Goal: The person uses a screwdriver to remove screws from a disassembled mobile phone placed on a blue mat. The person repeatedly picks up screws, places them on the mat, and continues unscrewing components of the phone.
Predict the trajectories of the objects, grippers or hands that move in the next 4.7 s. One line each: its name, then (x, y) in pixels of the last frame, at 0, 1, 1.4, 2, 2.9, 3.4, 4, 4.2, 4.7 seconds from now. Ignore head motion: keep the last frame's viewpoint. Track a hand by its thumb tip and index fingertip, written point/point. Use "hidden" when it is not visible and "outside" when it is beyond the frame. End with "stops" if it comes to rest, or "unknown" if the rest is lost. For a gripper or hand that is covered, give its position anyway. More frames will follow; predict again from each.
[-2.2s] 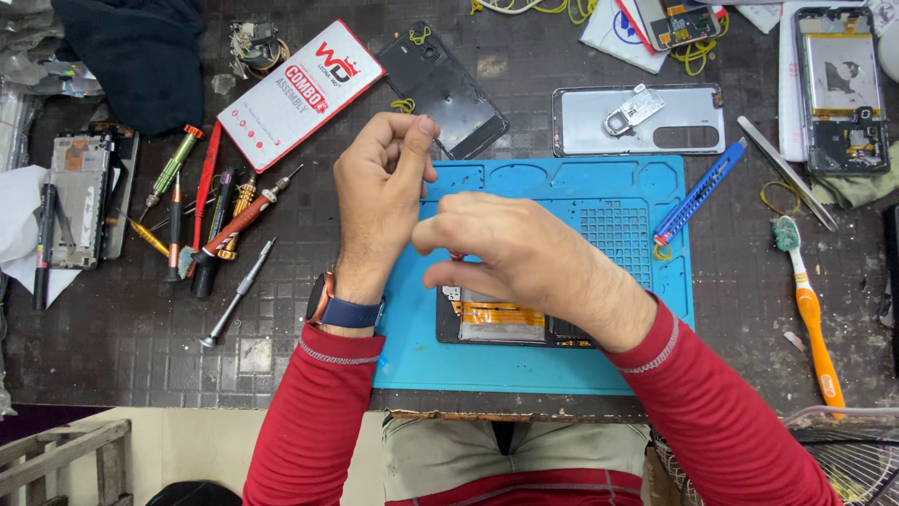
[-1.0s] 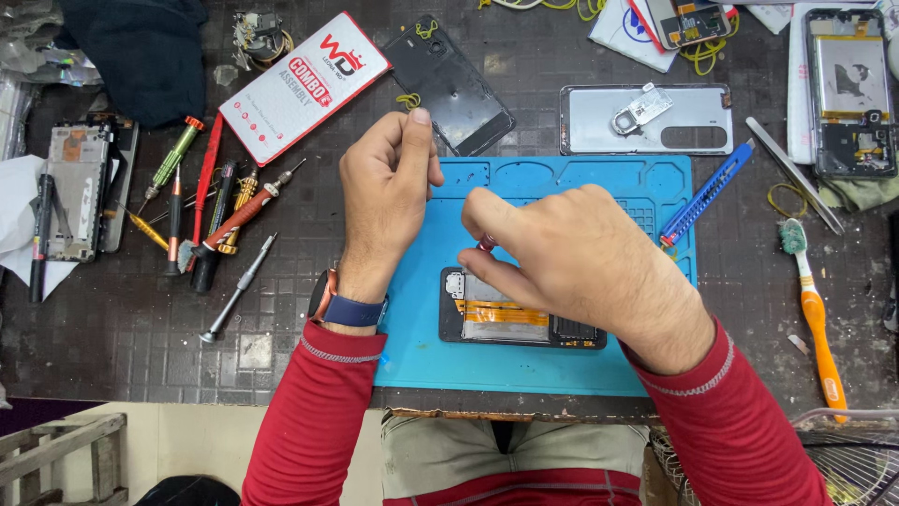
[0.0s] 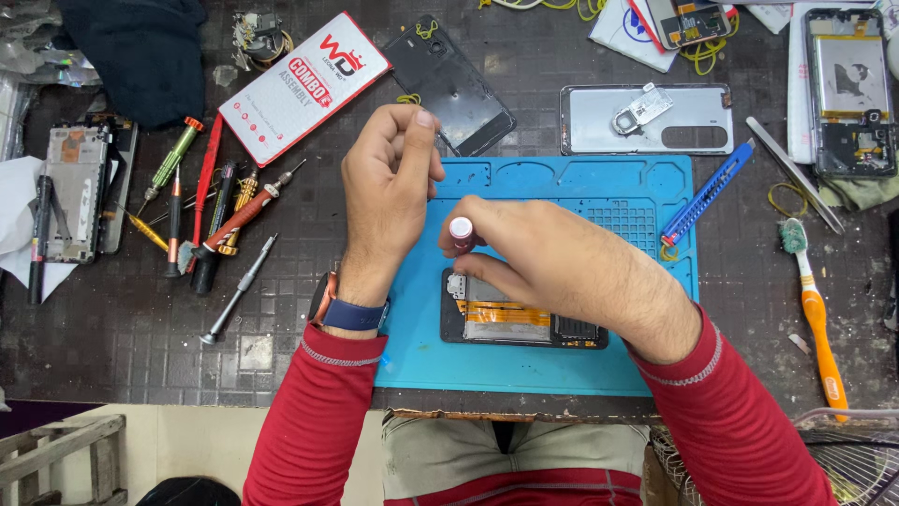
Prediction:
pink-red precision screwdriver: (461, 236) (590, 105) (587, 111) (583, 125) (446, 234) (444, 236) (453, 253) (451, 255) (445, 259)
left hand: (426, 114)/(436, 133) (465, 147)/(491, 181) (468, 151)/(487, 189) (462, 147)/(495, 182) (364, 105)/(422, 116) (364, 105)/(423, 116) (364, 105)/(422, 115) (363, 104)/(421, 114) (428, 234)/(419, 269)
right hand: (459, 263)/(458, 235) (546, 133)/(642, 56) (538, 135)/(632, 64) (531, 143)/(619, 75) (440, 266)/(434, 215) (440, 268)/(429, 215) (423, 276)/(424, 238) (429, 286)/(402, 248) (429, 279)/(418, 240)

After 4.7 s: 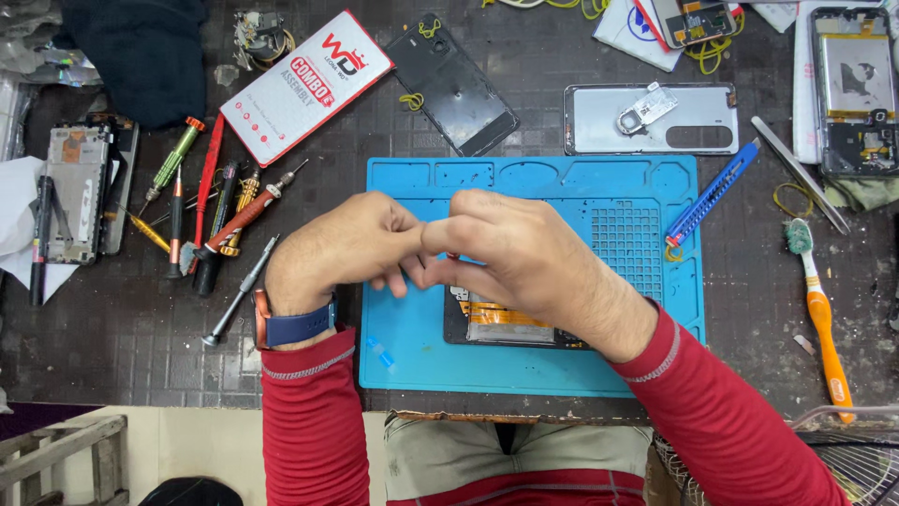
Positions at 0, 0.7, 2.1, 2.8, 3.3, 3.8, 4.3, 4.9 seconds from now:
pink-red precision screwdriver: (449, 259) (442, 256) (440, 269) (440, 268) (448, 263) (527, 187) (626, 92) (613, 102)
left hand: (432, 234)/(422, 269) (443, 265)/(437, 287) (404, 150)/(403, 193) (413, 151)/(408, 193) (416, 153)/(416, 195) (422, 153)/(421, 190) (489, 218)/(489, 201) (482, 224)/(492, 208)
right hand: (434, 279)/(423, 240) (435, 285)/(433, 246) (442, 289)/(433, 263) (446, 290)/(430, 258) (453, 280)/(441, 256) (455, 274)/(423, 242) (603, 104)/(652, 39) (593, 112)/(628, 53)

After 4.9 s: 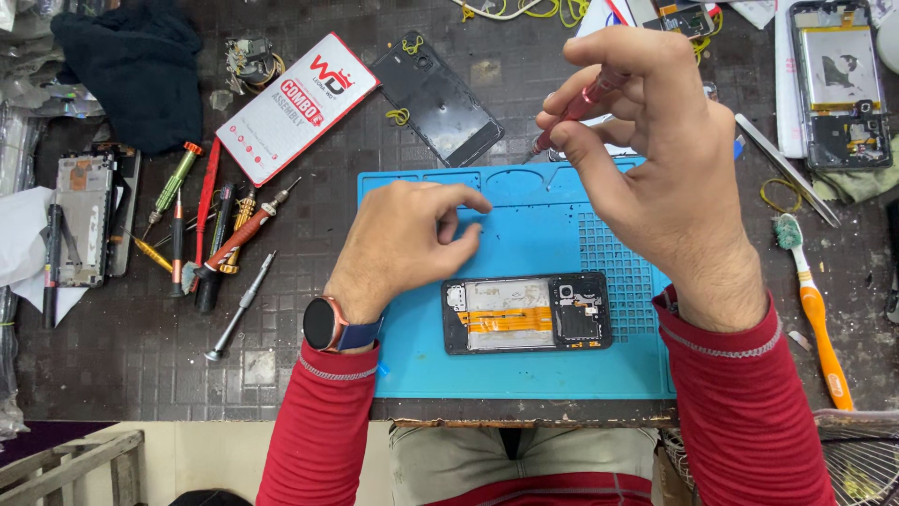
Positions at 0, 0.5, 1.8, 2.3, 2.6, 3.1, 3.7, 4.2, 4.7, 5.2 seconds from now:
pink-red precision screwdriver: (579, 108) (545, 129) (525, 138) (540, 135) (646, 99) (673, 147) (638, 150) (621, 167) (651, 182) (626, 197)
tiny screw: hidden hidden (477, 195) (490, 207) hidden hidden hidden (530, 216) (533, 206) (518, 206)
left hand: (469, 232)/(478, 216) (431, 198)/(449, 180) (471, 202)/(472, 184) (485, 221)/(481, 207) (504, 222)/(501, 218) (514, 244)/(498, 235) (492, 204)/(486, 239) (493, 202)/(494, 248) (502, 201)/(533, 231) (508, 198)/(543, 229)
right hand: (563, 118)/(586, 61) (531, 143)/(540, 98) (529, 142)/(540, 92) (544, 134)/(564, 70) (657, 86)/(709, 32) (675, 126)/(723, 83) (624, 152)/(683, 87) (571, 189)/(685, 99) (577, 196)/(732, 141) (557, 203)/(694, 151)

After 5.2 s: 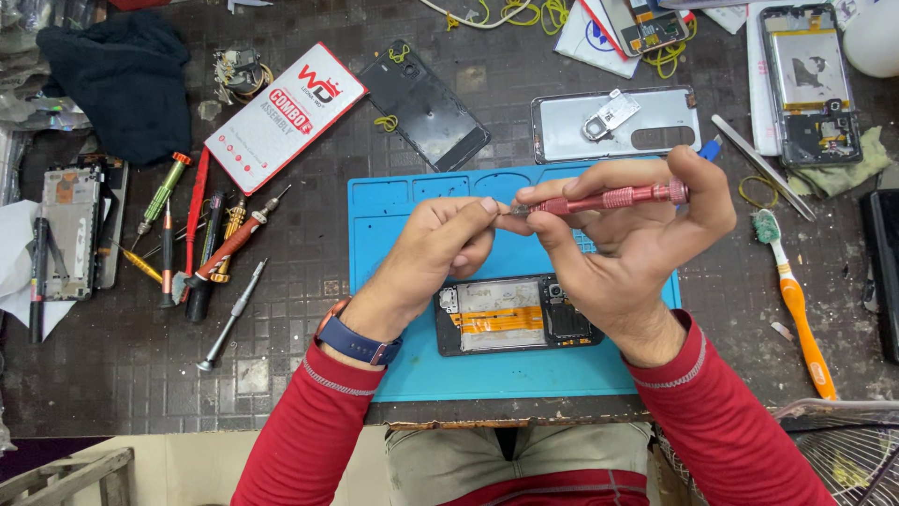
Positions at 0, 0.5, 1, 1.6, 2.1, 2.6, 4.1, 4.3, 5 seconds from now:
pink-red precision screwdriver: (601, 200) (599, 202) (598, 207) (595, 223) (598, 214) (595, 210) (425, 326) (438, 325) (441, 319)
tiny screw: (500, 211) (500, 213) (501, 212) (504, 209) (506, 214) (495, 236) hidden hidden hidden
left hand: (490, 203)/(526, 232) (491, 205)/(530, 233) (491, 204)/(532, 234) (492, 206)/(528, 236) (495, 206)/(534, 236) (414, 152)/(507, 192) (330, 131)/(408, 164) stops
right hand: (536, 207)/(661, 155) (533, 207)/(646, 154) (536, 208)/(648, 163) (534, 219)/(638, 196) (536, 216)/(658, 172) (555, 223)/(692, 160) (445, 341)/(426, 320) (445, 342)/(433, 323) (450, 337)/(443, 313)

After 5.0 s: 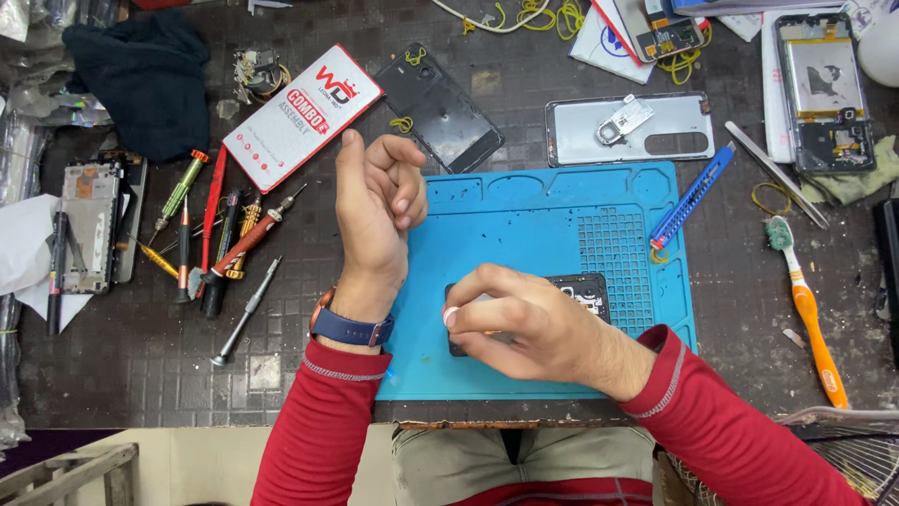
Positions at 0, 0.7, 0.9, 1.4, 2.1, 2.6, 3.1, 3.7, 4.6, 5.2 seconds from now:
pink-red precision screwdriver: (452, 319) (437, 327) (436, 318) (435, 297) (439, 325) (445, 323) (442, 315) (490, 249) (564, 146) (559, 150)
left hand: (344, 134)/(416, 167) (344, 137)/(416, 170) (340, 134)/(414, 166) (345, 132)/(425, 166) (348, 133)/(427, 165) (350, 132)/(428, 165) (350, 133)/(429, 165) (345, 132)/(425, 166) (385, 132)/(419, 162) (451, 193)/(449, 190)
right hand: (459, 337)/(455, 313) (452, 341)/(438, 329) (448, 361)/(424, 355) (449, 314)/(423, 283) (446, 354)/(441, 330) (443, 344)/(436, 320) (442, 341)/(440, 313) (442, 348)/(441, 323) (556, 150)/(598, 97) (548, 157)/(587, 106)

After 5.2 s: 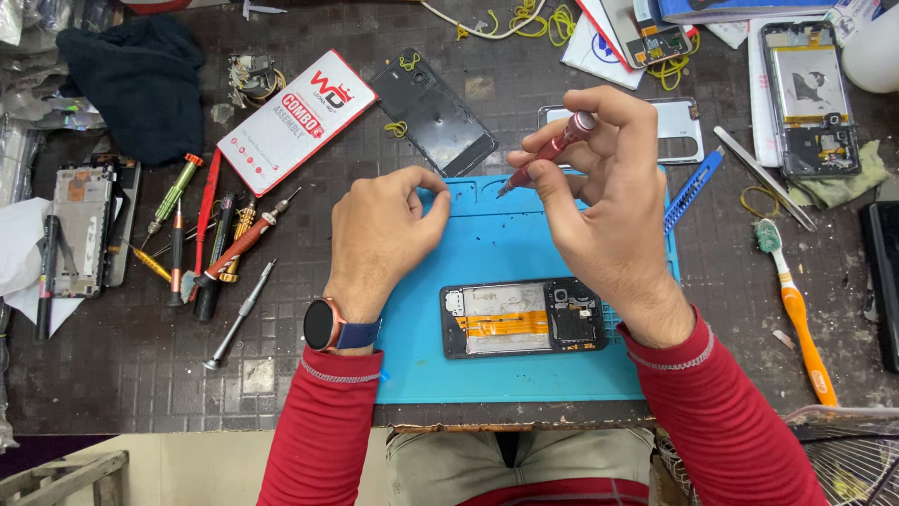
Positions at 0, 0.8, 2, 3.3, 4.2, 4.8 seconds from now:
pink-red precision screwdriver: (548, 152) (593, 126) (551, 179) (543, 185) (434, 335) hidden
tiny screw: hidden hidden (464, 190) (441, 224) hidden hidden
left hand: (442, 197)/(439, 193) (420, 153)/(436, 167) (446, 173)/(463, 212) (370, 141)/(472, 164) (337, 132)/(434, 157) (340, 130)/(437, 158)
right hand: (536, 159)/(574, 109) (587, 126)/(642, 90) (508, 183)/(589, 149) (497, 211)/(581, 138) (434, 354)/(382, 320) (433, 355)/(385, 320)

